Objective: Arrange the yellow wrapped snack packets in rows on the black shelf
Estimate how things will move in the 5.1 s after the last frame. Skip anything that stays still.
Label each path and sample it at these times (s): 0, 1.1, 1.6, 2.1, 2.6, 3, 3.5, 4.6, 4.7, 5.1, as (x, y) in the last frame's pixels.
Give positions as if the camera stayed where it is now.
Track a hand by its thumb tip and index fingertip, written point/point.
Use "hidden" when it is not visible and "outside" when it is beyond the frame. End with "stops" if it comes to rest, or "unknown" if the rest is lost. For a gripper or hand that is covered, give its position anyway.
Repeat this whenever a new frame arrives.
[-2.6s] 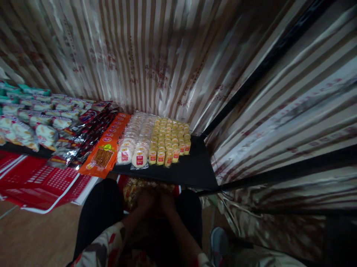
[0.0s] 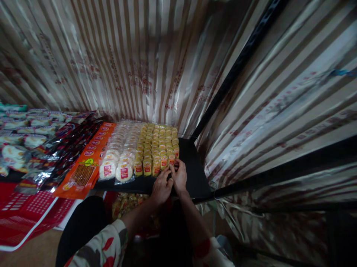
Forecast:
yellow wrapped snack packet: hidden hidden hidden hidden hidden (155, 208) (150, 209) (164, 200) (164, 196) (177, 186)
left hand: (170, 179)/(173, 171) (160, 201)/(167, 199) (146, 224)/(147, 225) (154, 224)/(156, 219) (151, 219)/(155, 207) (144, 220)/(150, 206) (144, 218)/(147, 208) (155, 204)/(157, 197) (160, 200)/(160, 197) (169, 191)/(169, 186)
right hand: (172, 164)/(175, 161) (171, 173)/(171, 167) (152, 213)/(150, 207) (151, 219)/(147, 207) (157, 214)/(148, 200) (157, 209)/(152, 197) (154, 205)/(153, 200) (175, 199)/(171, 190) (174, 201)/(173, 188) (178, 189)/(178, 182)

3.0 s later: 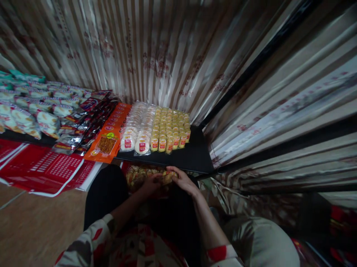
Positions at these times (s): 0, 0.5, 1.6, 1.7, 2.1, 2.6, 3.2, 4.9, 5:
yellow wrapped snack packet: (169, 177) (165, 177) (178, 170) (179, 167) (190, 160) (195, 145) (191, 141) stops
left hand: (159, 185)/(164, 176) (160, 182)/(162, 176) (171, 173)/(172, 168) (175, 170)/(174, 168) (184, 163)/(182, 161) (186, 164)/(191, 155) (184, 159)/(187, 151) unknown
right hand: (172, 177)/(167, 168) (170, 174)/(167, 171) (189, 169)/(184, 164) (189, 170)/(186, 162) (193, 162)/(191, 158) (197, 146)/(196, 143) (193, 142)/(194, 140) (163, 181)/(159, 179) (162, 181)/(159, 181)

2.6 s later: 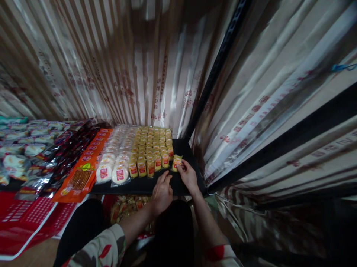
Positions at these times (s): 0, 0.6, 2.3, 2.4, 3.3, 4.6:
yellow wrapped snack packet: hidden hidden hidden hidden (138, 208) (178, 169)
right hand: (177, 165)/(178, 161) (174, 159)/(176, 157) (149, 212)/(146, 210) (149, 213)/(146, 212) (141, 204)/(143, 202) (176, 173)/(178, 168)

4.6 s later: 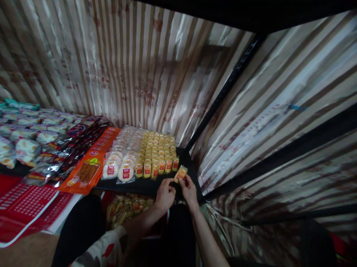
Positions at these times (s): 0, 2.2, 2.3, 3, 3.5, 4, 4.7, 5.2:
yellow wrapped snack packet: (181, 174) (177, 143) stops
yellow wrapped snack packet: hidden hidden hidden hidden hidden hidden (143, 208) (150, 202)
left hand: (172, 189)/(175, 181) (187, 159)/(187, 154) (187, 165)/(187, 157) (156, 229)/(161, 221) (121, 219)/(121, 214) (123, 216)/(125, 210) (139, 213)/(142, 210) (148, 204)/(148, 193)

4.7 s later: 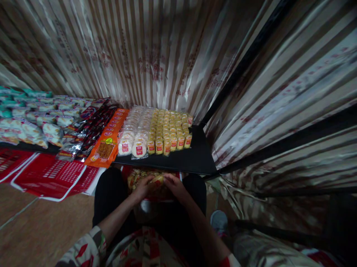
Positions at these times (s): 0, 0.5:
yellow wrapped snack packet: (158, 179) (164, 175)
left hand: (155, 183)/(157, 181) (162, 176)/(162, 167)
right hand: (164, 179)/(161, 177) (171, 175)/(169, 173)

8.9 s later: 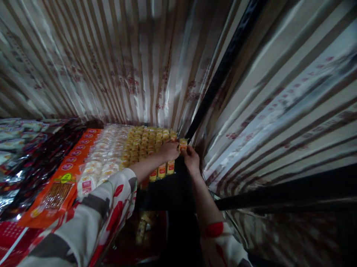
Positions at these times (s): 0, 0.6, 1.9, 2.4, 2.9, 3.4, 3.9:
yellow wrapped snack packet: (183, 145) (175, 145) stops
left hand: (177, 149)/(179, 147) (175, 150)/(176, 153) (179, 164)/(184, 164) (130, 241)/(136, 238) (119, 232)/(124, 225) (126, 219)/(128, 220) unknown
right hand: (183, 149)/(183, 145) (176, 147)/(177, 144) (181, 149)/(182, 144) (144, 223)/(140, 220) (128, 221)/(124, 216) (131, 216)/(128, 215) (127, 229)/(129, 222)

